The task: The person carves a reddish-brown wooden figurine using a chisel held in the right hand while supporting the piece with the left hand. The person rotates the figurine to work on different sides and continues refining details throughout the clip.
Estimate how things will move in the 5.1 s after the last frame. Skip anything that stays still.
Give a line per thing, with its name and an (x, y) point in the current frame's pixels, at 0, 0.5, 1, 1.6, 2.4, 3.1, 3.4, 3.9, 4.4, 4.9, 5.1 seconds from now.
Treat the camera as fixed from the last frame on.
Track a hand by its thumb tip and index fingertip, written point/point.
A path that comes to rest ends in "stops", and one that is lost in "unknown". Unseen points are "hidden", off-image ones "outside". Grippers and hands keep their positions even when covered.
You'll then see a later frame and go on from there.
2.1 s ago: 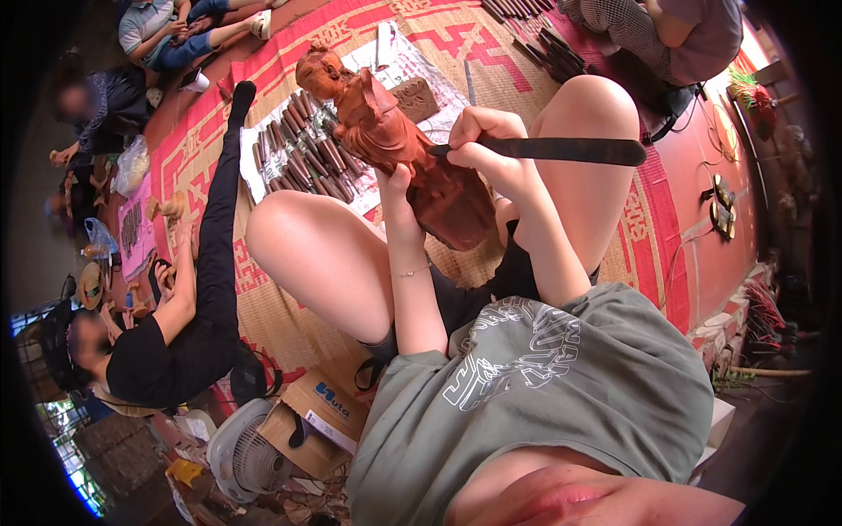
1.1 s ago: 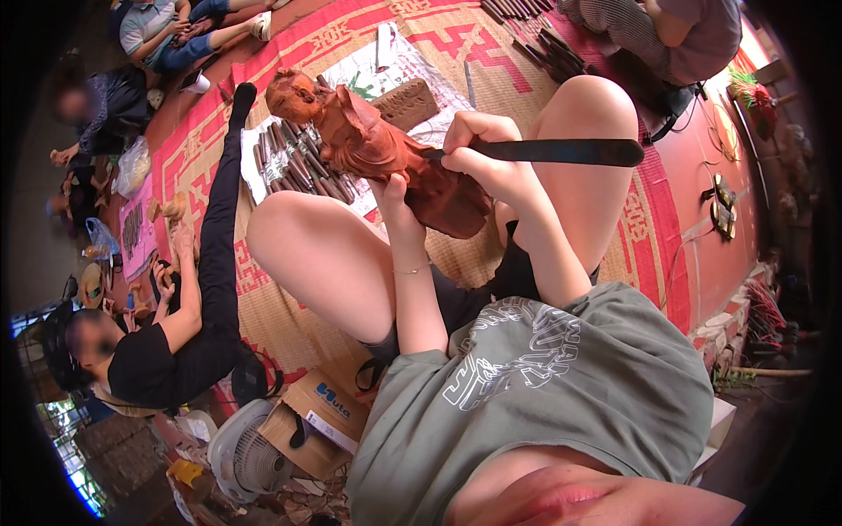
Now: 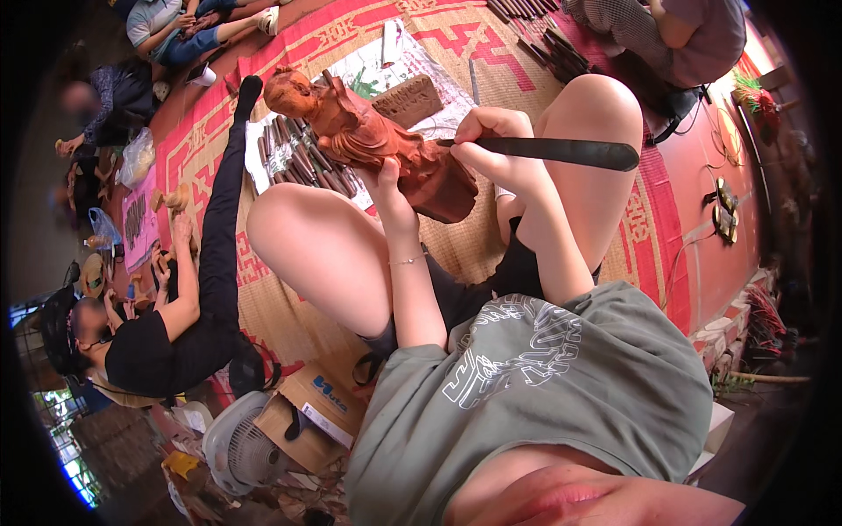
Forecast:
reddish-brown wooden figurine: (378, 142) (392, 139) (392, 140) (393, 140) (393, 142) (393, 141) stops
long flat dark metal chisel: (539, 149) (525, 169) (527, 166) (530, 161) (526, 167) (523, 172) (519, 173) (520, 161) (510, 173) (516, 176) (523, 162)
left hand: (382, 159)/(363, 132) (393, 145)/(374, 123) (386, 146)/(373, 125) (392, 145)/(370, 125) (383, 149)/(377, 128) (392, 150)/(375, 132) (400, 146)/(382, 127) (393, 148)/(375, 127) stops
right hand: (457, 148)/(467, 147) (435, 160)/(454, 161) (436, 153)/(462, 155) (441, 156)/(464, 158) (437, 152)/(463, 156) (438, 163)/(461, 163) (437, 161)/(463, 162) (441, 164)/(463, 164) (444, 171)/(464, 168) (439, 165)/(462, 163) (444, 163)/(467, 163)

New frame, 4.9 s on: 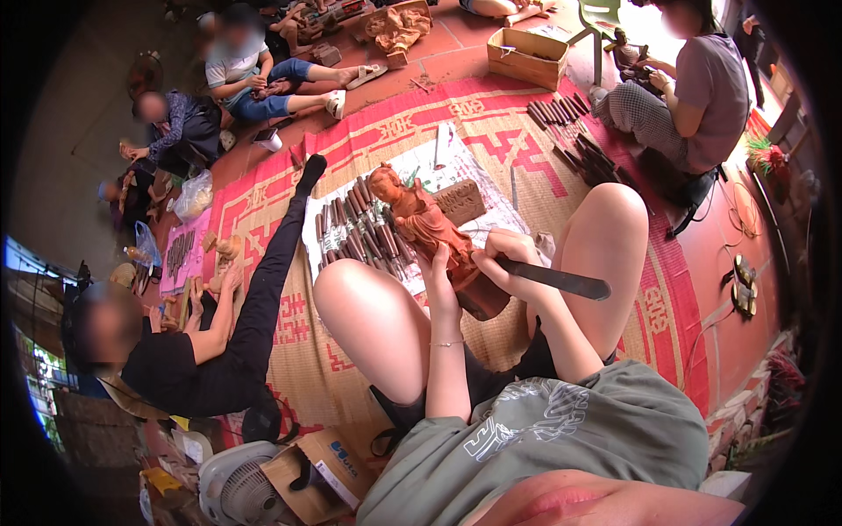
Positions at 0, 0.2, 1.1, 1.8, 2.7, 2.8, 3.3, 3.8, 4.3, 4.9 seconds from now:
long flat dark metal chisel: (542, 275) (548, 263) (548, 257) (542, 266) (556, 264) (555, 262) (548, 265) (553, 264) (548, 259) (540, 266)

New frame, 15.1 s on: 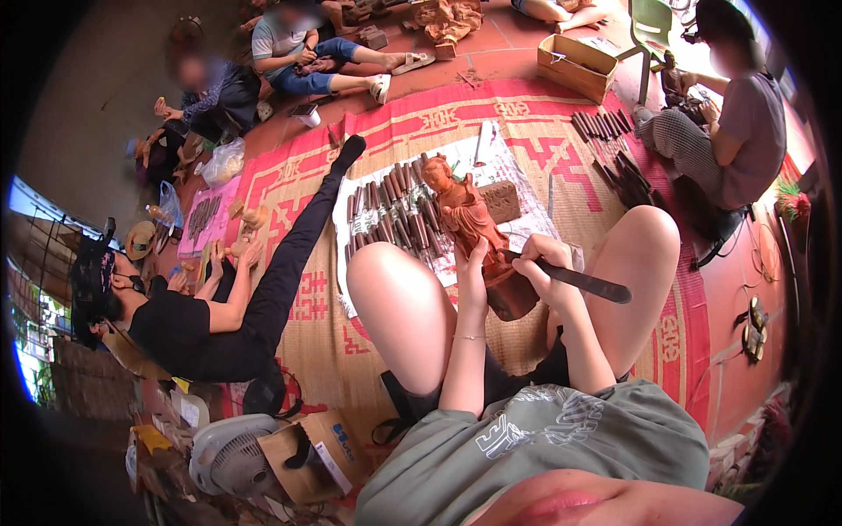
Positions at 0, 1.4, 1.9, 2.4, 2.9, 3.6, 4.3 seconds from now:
long flat dark metal chisel: (566, 275) (569, 279) (571, 282) (575, 278) (581, 274) (590, 274) (587, 270)
left hand: (479, 240)/(469, 222) (480, 242)/(473, 225) (470, 240)/(470, 225) (474, 242)/(469, 225) (477, 243)/(469, 224) (463, 240)/(489, 228) (471, 241)/(495, 228)
right hand: (519, 266)/(532, 266) (520, 270)/(534, 269) (520, 272)/(534, 270) (522, 267)/(535, 268) (527, 271)/(541, 270) (540, 259)/(560, 266) (533, 259)/(545, 261)

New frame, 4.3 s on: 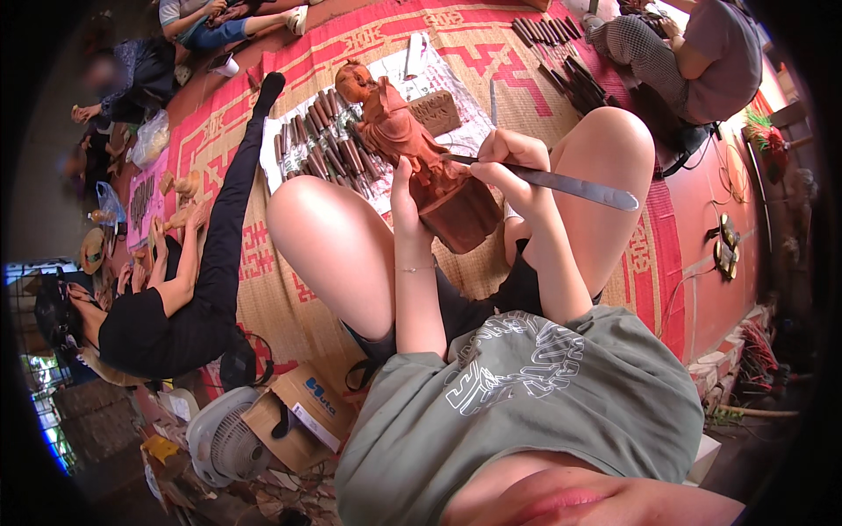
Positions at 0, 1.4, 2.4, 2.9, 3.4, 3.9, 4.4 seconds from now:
reddish-brown wooden figurine: (414, 154) (416, 156) (394, 160) (404, 155) (415, 147) (410, 153) (424, 155)
long flat dark metal chisel: (542, 179) (520, 184) (525, 179) (527, 177) (526, 186) (543, 193) (557, 182)
left hand: (398, 157)/(427, 139) (393, 158)/(424, 140) (359, 175)/(399, 140) (375, 166)/(418, 143) (397, 160)/(438, 137) (386, 167)/(431, 138) (396, 177)/(441, 142)
right hand: (474, 169)/(489, 170) (460, 168)/(479, 167) (471, 150)/(483, 151) (477, 157)/(492, 157) (472, 167)/(492, 162) (487, 167)/(508, 177) (483, 175)/(505, 179)

